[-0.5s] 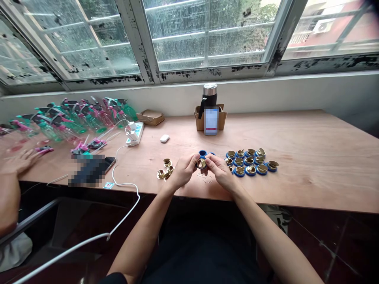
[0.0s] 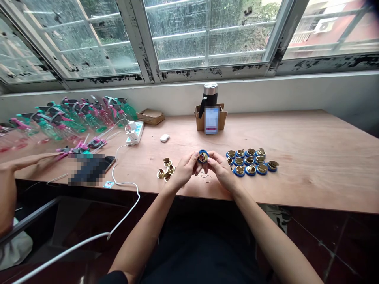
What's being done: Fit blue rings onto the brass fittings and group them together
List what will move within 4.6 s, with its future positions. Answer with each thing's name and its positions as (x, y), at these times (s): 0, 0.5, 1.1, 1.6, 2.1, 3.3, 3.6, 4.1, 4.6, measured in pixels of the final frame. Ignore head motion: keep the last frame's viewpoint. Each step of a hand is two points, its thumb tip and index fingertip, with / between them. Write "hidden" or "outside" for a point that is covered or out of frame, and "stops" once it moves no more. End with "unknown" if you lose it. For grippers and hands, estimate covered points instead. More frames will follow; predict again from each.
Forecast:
brass fitting with blue ring: (203, 158) (195, 151) (191, 150) (191, 157) (200, 166) (202, 158) (203, 161) (203, 161) (205, 166)
left hand: (202, 152)/(201, 165) (192, 146)/(196, 153) (190, 145)/(195, 148) (192, 147)/(200, 149) (208, 158)/(207, 166) (209, 166)/(205, 155) (209, 169)/(207, 158) (209, 173)/(206, 158) (207, 178)/(208, 161)
right hand: (207, 157)/(204, 160) (205, 165)/(206, 166) (210, 172)/(212, 178) (209, 157)/(213, 162) (208, 154)/(212, 159) (208, 164)/(208, 164) (208, 166)/(209, 168) (206, 167)/(210, 169) (210, 173)/(209, 176)

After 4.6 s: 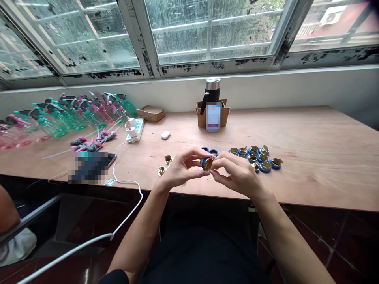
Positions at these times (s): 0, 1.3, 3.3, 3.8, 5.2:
brass fitting with blue ring: (207, 164) (204, 158) (275, 157) stops
brass fitting: (168, 159) (168, 159) (168, 159) (166, 161) (189, 153)
left hand: (209, 176)/(211, 159) (209, 157)/(207, 159) (170, 156)/(168, 153) (171, 157)/(171, 158) (194, 153)/(195, 147)
right hand: (213, 171)/(212, 174) (207, 170)/(203, 157) (274, 148)/(277, 152) (271, 151)/(271, 153) (205, 163)/(199, 157)

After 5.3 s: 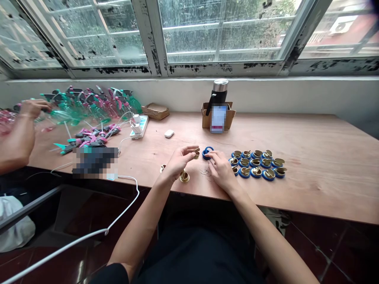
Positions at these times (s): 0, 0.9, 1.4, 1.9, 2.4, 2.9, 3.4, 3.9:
brass fitting: (196, 152) (203, 157) (208, 159) (208, 158) (209, 162) (208, 161) (210, 159) (208, 157)
left hand: (199, 154)/(200, 148) (206, 157)/(207, 149) (208, 158)/(209, 145) (208, 151)/(210, 157) (207, 152)/(207, 161) (208, 153)/(208, 163) (208, 152)/(207, 162) (206, 151)/(202, 161)
right hand: (210, 161)/(204, 157) (204, 163)/(204, 153) (212, 155)/(207, 153) (213, 157)/(213, 151) (211, 160)/(206, 155) (213, 160)/(211, 156) (214, 156)/(211, 153) (209, 162)/(209, 152)

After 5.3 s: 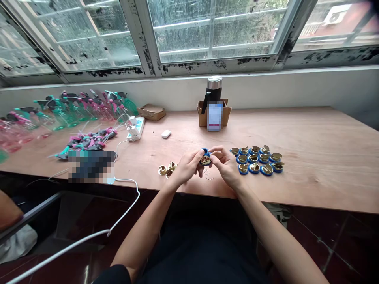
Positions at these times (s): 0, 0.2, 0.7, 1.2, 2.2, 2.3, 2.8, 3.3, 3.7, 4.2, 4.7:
brass fitting: (205, 160) (203, 160) (189, 145) (190, 149) (194, 159) (194, 159) (199, 162) (205, 159) stops
blue ring: (205, 159) (203, 158) (189, 147) (190, 152) hidden hidden hidden (204, 159) stops
left hand: (205, 150)/(207, 163) (205, 149)/(205, 157) (193, 145)/(191, 139) (188, 144)/(194, 143) (210, 157)/(205, 161) (209, 157)/(205, 161) (206, 157)/(205, 158) (205, 154)/(209, 158) (205, 155)/(208, 158) (206, 157)/(207, 157) (207, 158)/(207, 157)
right hand: (209, 156)/(209, 154) (208, 157)/(208, 152) (203, 173)/(203, 173) (206, 162)/(207, 166) (208, 154)/(207, 161) (208, 154)/(208, 160) (216, 150)/(215, 156) (210, 158)/(212, 162) (209, 160)/(212, 164) stops

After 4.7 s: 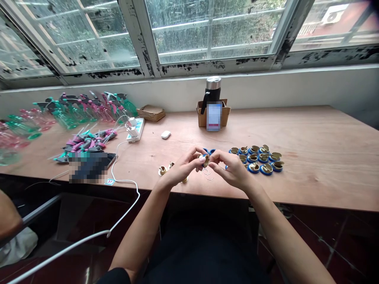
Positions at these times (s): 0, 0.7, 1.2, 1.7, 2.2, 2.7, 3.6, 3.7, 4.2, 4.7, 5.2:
brass fitting: (205, 160) (204, 164) (205, 168) (204, 167) (208, 166) (205, 163) (202, 157) (203, 160) (204, 163) (253, 159) (279, 178)
blue ring: (204, 160) (205, 163) (204, 167) (202, 166) (207, 168) (204, 165) (202, 159) (203, 162) (200, 164) (249, 160) (278, 180)
left hand: (207, 158)/(207, 157) (208, 169)/(206, 162) (205, 176)/(201, 165) (203, 173)/(201, 163) (205, 160)/(208, 163) (203, 155)/(207, 157) (207, 154)/(206, 157) (207, 154)/(206, 162) (215, 172)/(211, 161) (208, 164)/(205, 152) (177, 170)/(173, 157)
right hand: (209, 164)/(212, 167) (208, 172)/(209, 175) (206, 176)/(207, 181) (206, 176)/(207, 178) (210, 163)/(210, 163) (209, 166)/(211, 168) (206, 165)/(204, 159) (206, 164)/(206, 155) (204, 169)/(205, 162) (247, 161)/(251, 159) (263, 161)/(281, 167)

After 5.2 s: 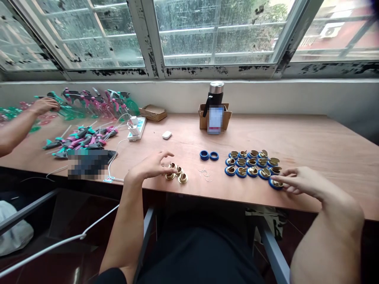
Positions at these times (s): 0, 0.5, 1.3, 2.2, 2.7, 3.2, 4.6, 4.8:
brass fitting: (183, 178) (183, 178) (185, 176) (194, 159) (198, 155) (208, 157) (204, 160) (205, 161)
blue ring: (214, 156) (214, 156) (214, 156) (214, 152) (206, 155) stops
left hand: (177, 171)/(174, 157) (174, 180)/(179, 167) (186, 184)/(190, 176) (202, 164)/(199, 157) (205, 162)/(206, 151) (206, 158)/(211, 152) (206, 155)/(206, 161) (205, 154)/(203, 164)
right hand: (262, 165)/(278, 171) (275, 182)/(285, 178) (227, 155)/(225, 154) (215, 160)/(209, 159) (209, 161)/(209, 150) (205, 163)/(207, 152) (208, 164)/(207, 159) (208, 163)/(210, 161)

